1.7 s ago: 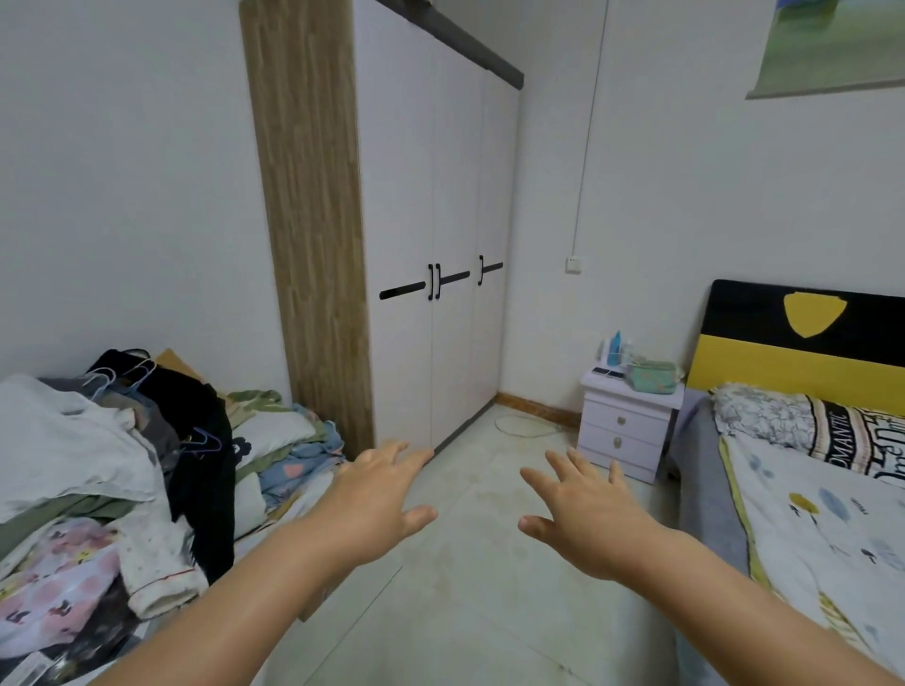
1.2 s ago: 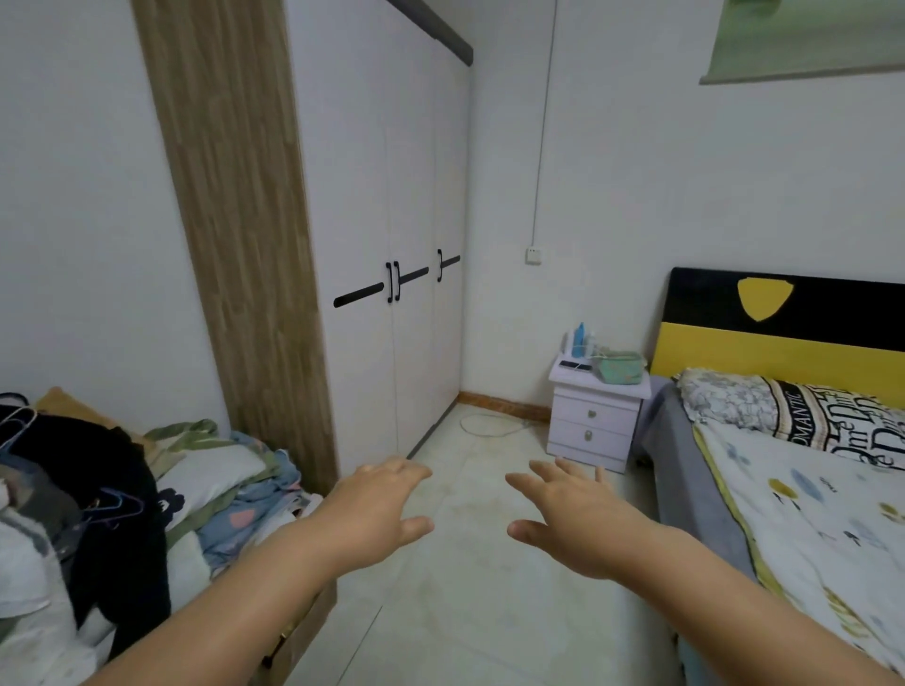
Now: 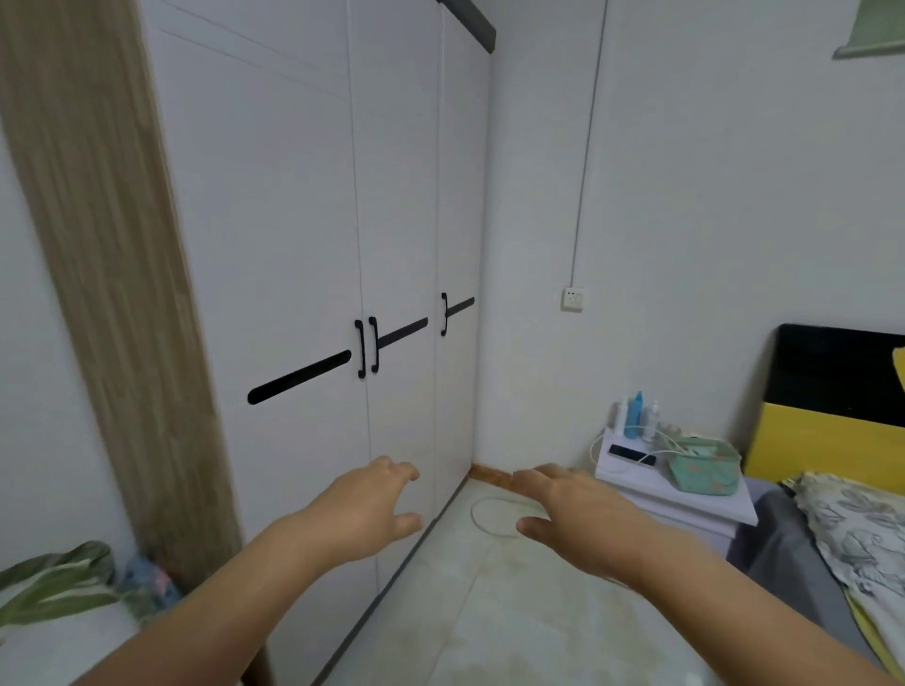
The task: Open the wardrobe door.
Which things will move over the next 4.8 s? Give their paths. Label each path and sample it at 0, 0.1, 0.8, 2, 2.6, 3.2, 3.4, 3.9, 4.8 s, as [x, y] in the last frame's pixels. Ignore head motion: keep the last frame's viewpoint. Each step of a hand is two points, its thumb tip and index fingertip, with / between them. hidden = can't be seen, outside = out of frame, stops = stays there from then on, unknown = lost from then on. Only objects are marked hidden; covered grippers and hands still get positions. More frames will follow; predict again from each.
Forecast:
white wardrobe door with black handle: [283, 304] [283, 304] [283, 304] [283, 304] [311, 320] [351, 331] [351, 341] [313, 369] [271, 399]
left hand: [431, 511]/[425, 462] [438, 482]/[432, 443] [482, 393]/[467, 373] [374, 342]/[354, 331] [381, 355]/[378, 339] [419, 386]/[415, 362] [426, 404]/[417, 380] [428, 455]/[395, 408] [414, 486]/[385, 491]
right hand: [509, 512]/[505, 461] [503, 484]/[500, 439] [521, 390]/[507, 368] [395, 342]/[376, 332] [394, 364]/[374, 345] [433, 388]/[420, 378] [442, 406]/[428, 397] [432, 462]/[397, 451] [411, 467]/[395, 487]

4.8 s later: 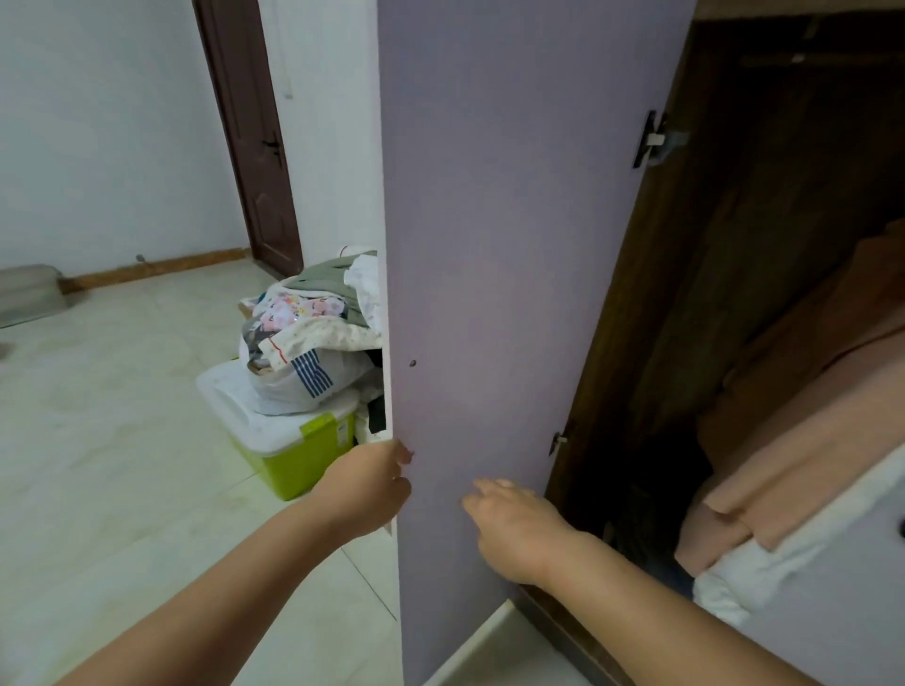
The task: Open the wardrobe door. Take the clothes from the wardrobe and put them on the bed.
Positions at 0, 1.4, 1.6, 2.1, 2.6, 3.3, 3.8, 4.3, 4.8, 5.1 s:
white wardrobe door with black handle: [495, 297] [556, 263] stops
white wardrobe door with black handle: [841, 608] outside outside hidden hidden hidden hidden hidden hidden hidden
peach blazer on a teal hanger: [806, 417] [806, 417] [806, 417] [806, 417] [806, 417] [806, 417] [806, 417] [806, 417] [806, 417] [854, 353]
left hand: [396, 477]/[411, 452] [841, 472]/[856, 462] [846, 503]/[864, 493] outside outside outside outside outside outside outside
right hand: [491, 521]/[465, 500] outside outside outside unknown

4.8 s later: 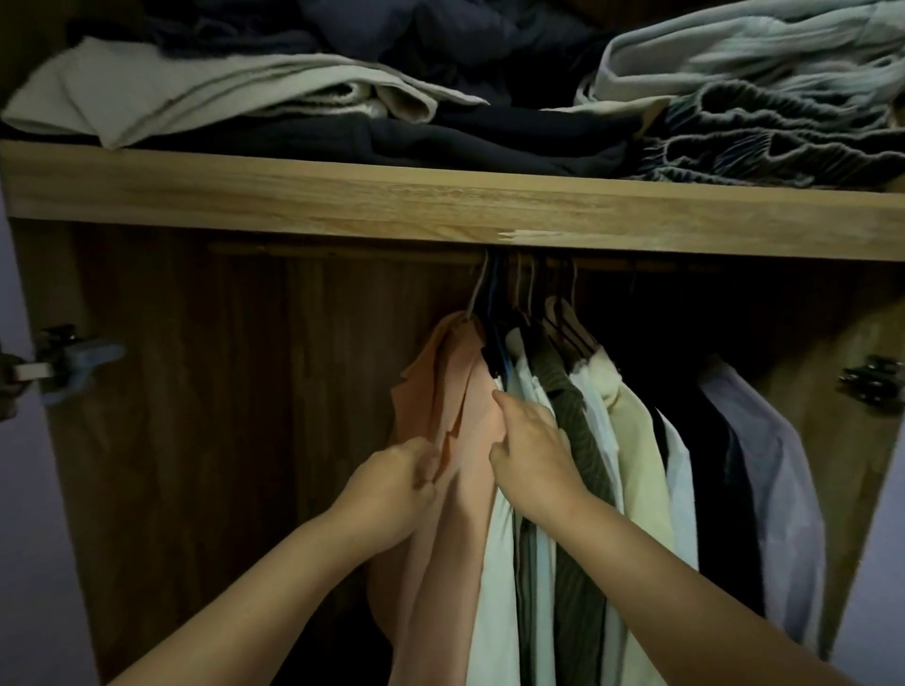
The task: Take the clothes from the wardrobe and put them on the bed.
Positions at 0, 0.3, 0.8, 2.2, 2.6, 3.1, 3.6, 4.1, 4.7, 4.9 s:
peach blazer on a teal hanger: [450, 509] [427, 486] [418, 467] outside outside hidden hidden hidden hidden hidden
left hand: [436, 477]/[446, 445] [414, 446]/[422, 413] [363, 409]/[376, 378] [556, 580]/[527, 648] outside unknown
right hand: [500, 436]/[494, 381] [458, 389]/[446, 361] [418, 395]/[424, 351] outside unknown

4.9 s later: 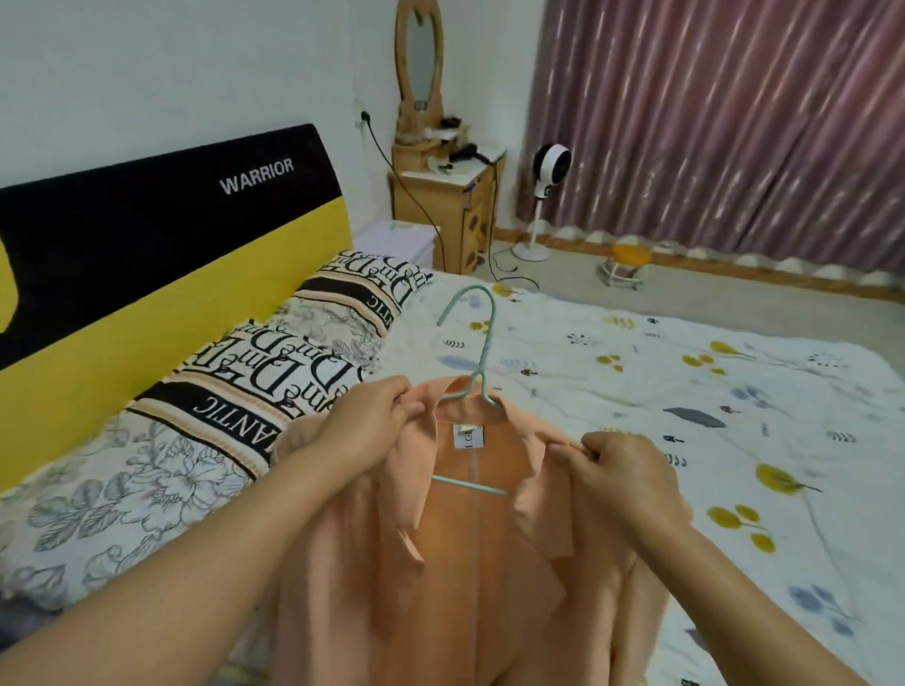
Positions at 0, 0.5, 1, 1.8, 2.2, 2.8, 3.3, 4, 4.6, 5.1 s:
peach blazer on a teal hanger: [470, 566] [481, 493] [476, 545] [450, 588] stops
left hand: [420, 399]/[406, 408] [454, 384]/[447, 386] [456, 466]/[443, 445] [406, 438]/[402, 437] [184, 502]/[186, 485] unknown
right hand: [556, 439]/[610, 476] [531, 398]/[548, 413] [514, 458]/[511, 442] [456, 440]/[448, 438] [283, 468]/[283, 459] unknown

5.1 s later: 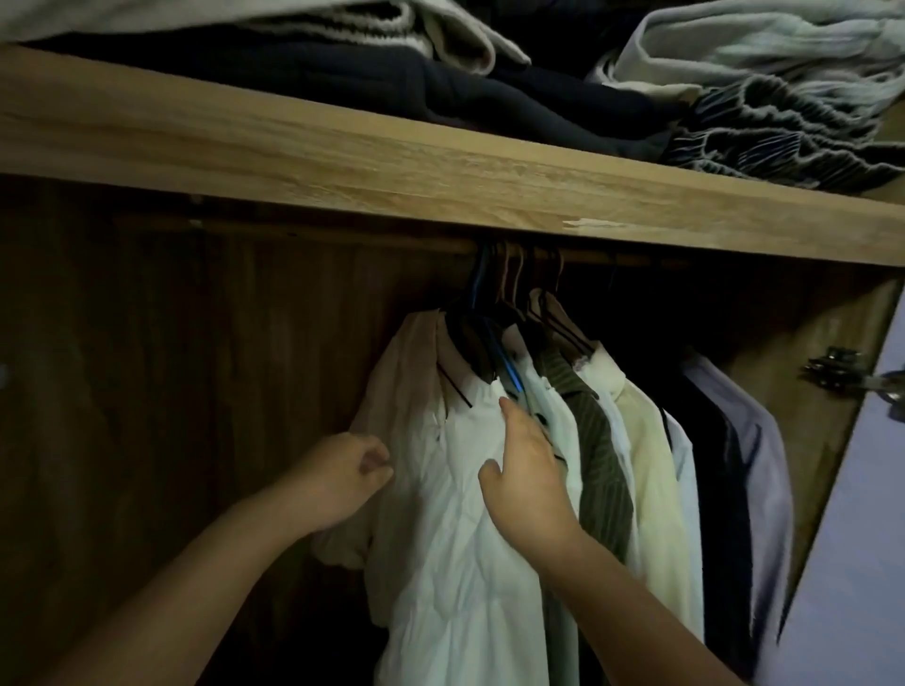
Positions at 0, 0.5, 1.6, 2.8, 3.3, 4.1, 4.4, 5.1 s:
cream padded jacket on a black hanger: [445, 516] [413, 497] outside hidden hidden hidden hidden hidden
left hand: [394, 461]/[396, 448] [367, 412]/[375, 401] [482, 498]/[473, 539] unknown
right hand: [488, 454]/[497, 386] [421, 417]/[414, 365] outside unknown

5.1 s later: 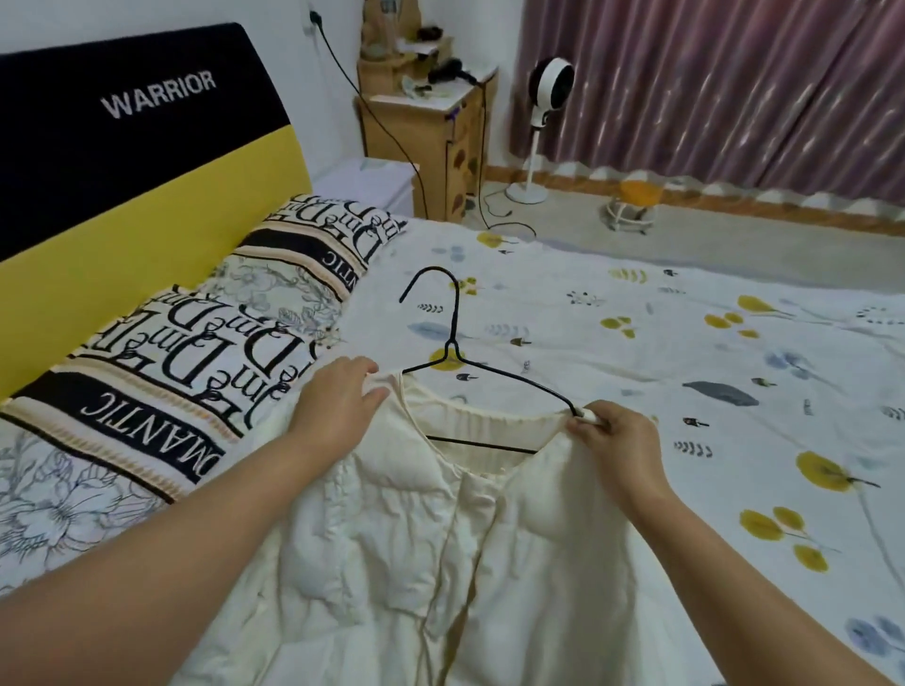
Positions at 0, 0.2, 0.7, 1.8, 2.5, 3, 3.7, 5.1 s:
cream padded jacket on a black hanger: [460, 559] [460, 539] [441, 551] outside hidden hidden hidden hidden
left hand: [386, 380]/[373, 363] [404, 439]/[388, 397] [416, 495]/[404, 474] outside unknown
right hand: [572, 422]/[593, 439] [548, 420]/[560, 434] [500, 461]/[504, 440] outside unknown

